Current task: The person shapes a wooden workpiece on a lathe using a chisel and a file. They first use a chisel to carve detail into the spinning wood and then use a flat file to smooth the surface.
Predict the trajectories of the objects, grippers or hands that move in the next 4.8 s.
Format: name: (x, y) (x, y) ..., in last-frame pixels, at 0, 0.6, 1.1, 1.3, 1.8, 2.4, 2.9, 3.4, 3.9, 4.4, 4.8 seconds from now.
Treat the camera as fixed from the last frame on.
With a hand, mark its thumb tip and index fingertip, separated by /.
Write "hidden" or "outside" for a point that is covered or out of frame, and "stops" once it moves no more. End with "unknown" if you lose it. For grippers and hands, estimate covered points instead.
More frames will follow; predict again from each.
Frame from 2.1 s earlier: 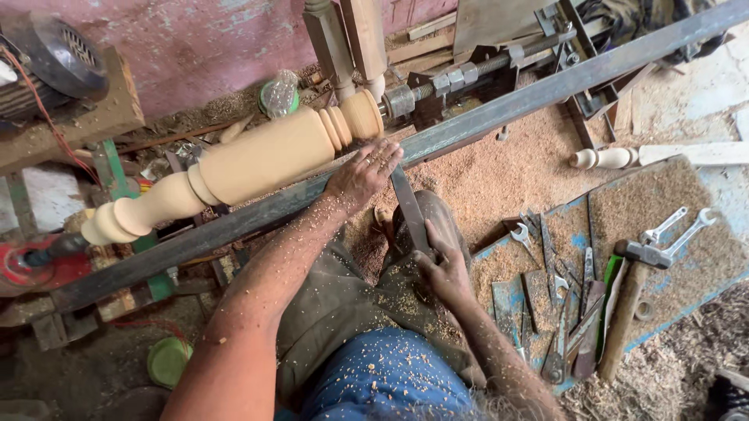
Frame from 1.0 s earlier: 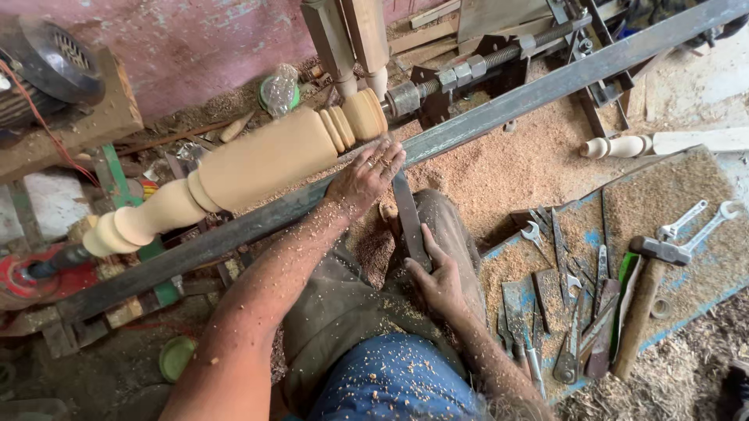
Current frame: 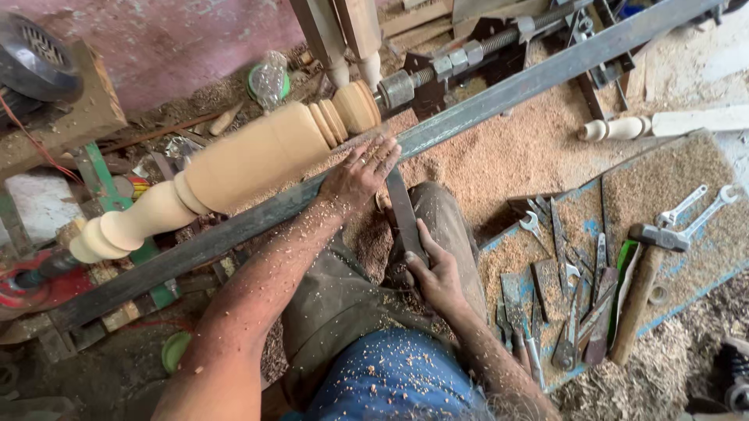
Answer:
flat dark metal chisel: (403, 210) (420, 208) (402, 215) (400, 212) (397, 211) (400, 209) (396, 215) stops
left hand: (380, 168)/(396, 147) (373, 162)/(396, 147) (370, 161)/(393, 146) (372, 157)/(394, 145) (373, 159)/(394, 142) (373, 164)/(397, 144) (368, 156)/(395, 146) (365, 160)/(391, 143) (363, 161)/(390, 146) (358, 160)/(389, 144) (364, 163)/(390, 141)
right hand: (408, 259)/(421, 221) (436, 253)/(437, 212) (407, 259)/(418, 220) (408, 261)/(418, 221) (399, 257)/(411, 220) (405, 260)/(418, 221) (401, 260)/(416, 222) (397, 256)/(409, 218) (395, 256)/(407, 219) (397, 253)/(408, 215) (400, 250)/(410, 211)

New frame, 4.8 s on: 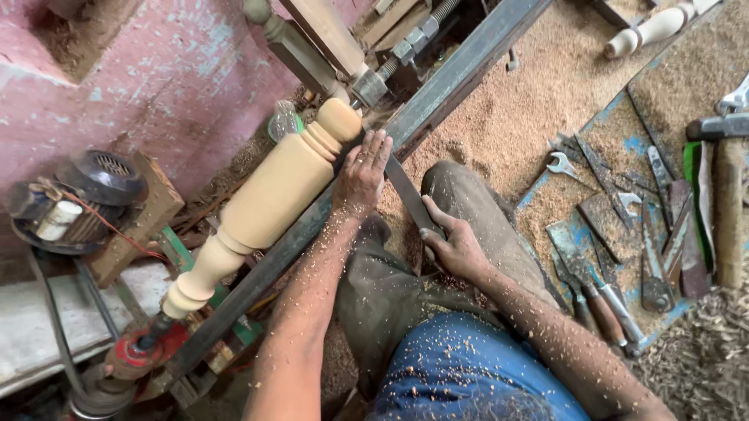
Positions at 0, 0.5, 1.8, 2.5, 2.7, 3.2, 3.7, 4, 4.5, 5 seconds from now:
flat dark metal chisel: (411, 199) (416, 195) (421, 187) (418, 185) (417, 187) (423, 182) (427, 182) (425, 183) (428, 174) (433, 169)
right hand: (423, 233)/(424, 193) (434, 233)/(433, 193) (438, 226)/(439, 187) (436, 224)/(436, 185) (434, 221)/(432, 182) (444, 225)/(439, 185) (446, 220)/(442, 179) (446, 220)/(442, 180) (454, 213)/(445, 174) (461, 204)/(450, 165)

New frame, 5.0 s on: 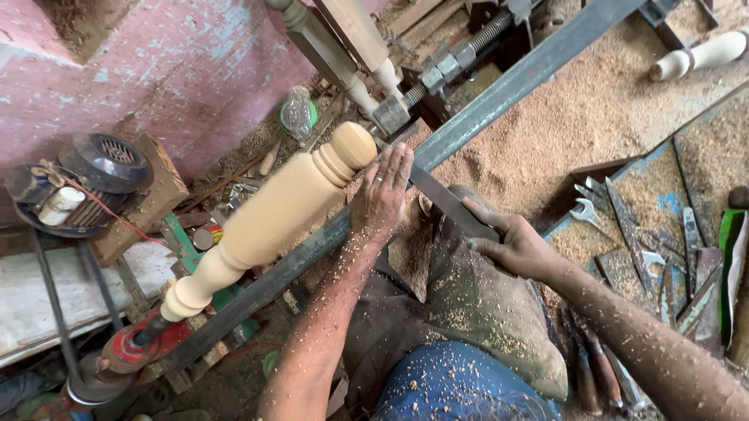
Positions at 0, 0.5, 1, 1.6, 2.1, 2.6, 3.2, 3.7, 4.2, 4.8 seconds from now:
flat dark metal chisel: (446, 202) (444, 204) (440, 215) (458, 206) (455, 208) (466, 187) (460, 190) (450, 208) (473, 182) (450, 203)
left hand: (395, 187)/(405, 149) (398, 170)/(411, 149) (401, 176)/(412, 157) (406, 171)/(416, 154) (400, 171)/(420, 154) (393, 172)/(417, 152) (396, 173)/(417, 153) (398, 174)/(415, 155) (401, 171)/(417, 150) (399, 167)/(419, 147)
right hand: (472, 248)/(465, 201) (462, 253)/(463, 203) (452, 268)/(458, 217) (483, 257)/(471, 209) (481, 256)/(476, 211) (507, 222)/(488, 184) (503, 233)/(486, 193) (473, 257)/(467, 216) (516, 214)/(489, 178) (469, 255)/(470, 208)

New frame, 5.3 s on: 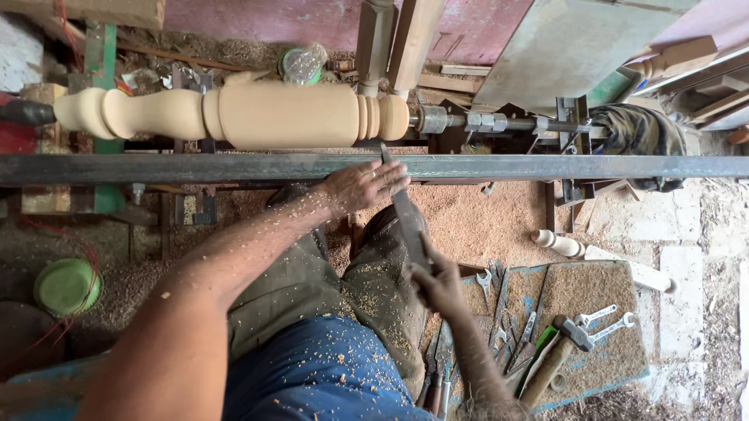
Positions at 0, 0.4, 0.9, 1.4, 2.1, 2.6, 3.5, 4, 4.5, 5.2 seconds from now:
flat dark metal chisel: (406, 219) (388, 220) (398, 218) (412, 213) (414, 218) (396, 224) (410, 219) (396, 220) (385, 222) (381, 222)
left hand: (382, 180)/(405, 176) (372, 182)/(397, 175) (373, 170)/(400, 169) (368, 165)/(401, 168) (375, 177)/(402, 171) (372, 177)/(398, 173) (373, 177)/(398, 170) (373, 176)/(398, 170) (369, 172)/(395, 167) (369, 168)/(397, 165)
right hand: (412, 272)/(421, 235) (381, 267)/(401, 234) (399, 264)/(414, 231) (422, 258)/(426, 224) (427, 259)/(428, 225) (394, 271)/(410, 237) (419, 265)/(424, 228) (395, 267)/(412, 233) (377, 267)/(399, 234) (368, 267)/(393, 234)

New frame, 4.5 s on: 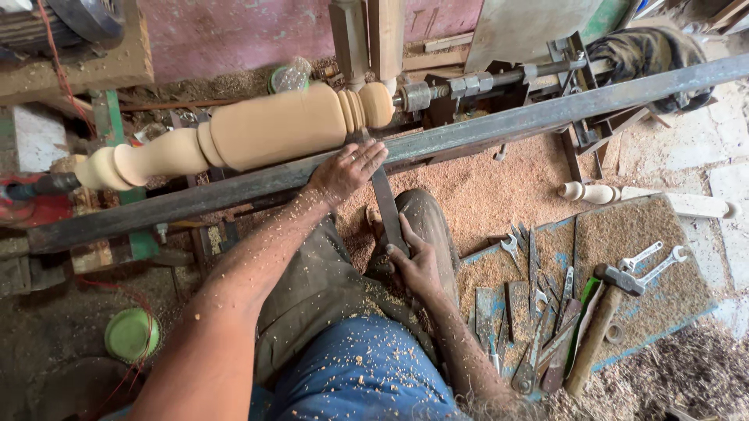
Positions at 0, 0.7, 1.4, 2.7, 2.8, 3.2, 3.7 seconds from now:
flat dark metal chisel: (386, 207) (383, 207) (386, 208) (391, 201) (391, 206) (401, 206) (409, 211)
left hand: (361, 162)/(385, 151) (361, 158)/(387, 149) (367, 162)/(386, 155) (363, 161)/(388, 151) (361, 161)/(389, 151) (372, 158)/(400, 152) (367, 169)/(394, 161)
right hand: (387, 251)/(402, 215) (378, 253)/(397, 216) (389, 256)/(404, 220) (393, 250)/(408, 214) (393, 252)/(409, 217) (402, 250)/(417, 215) (421, 258)/(428, 220)

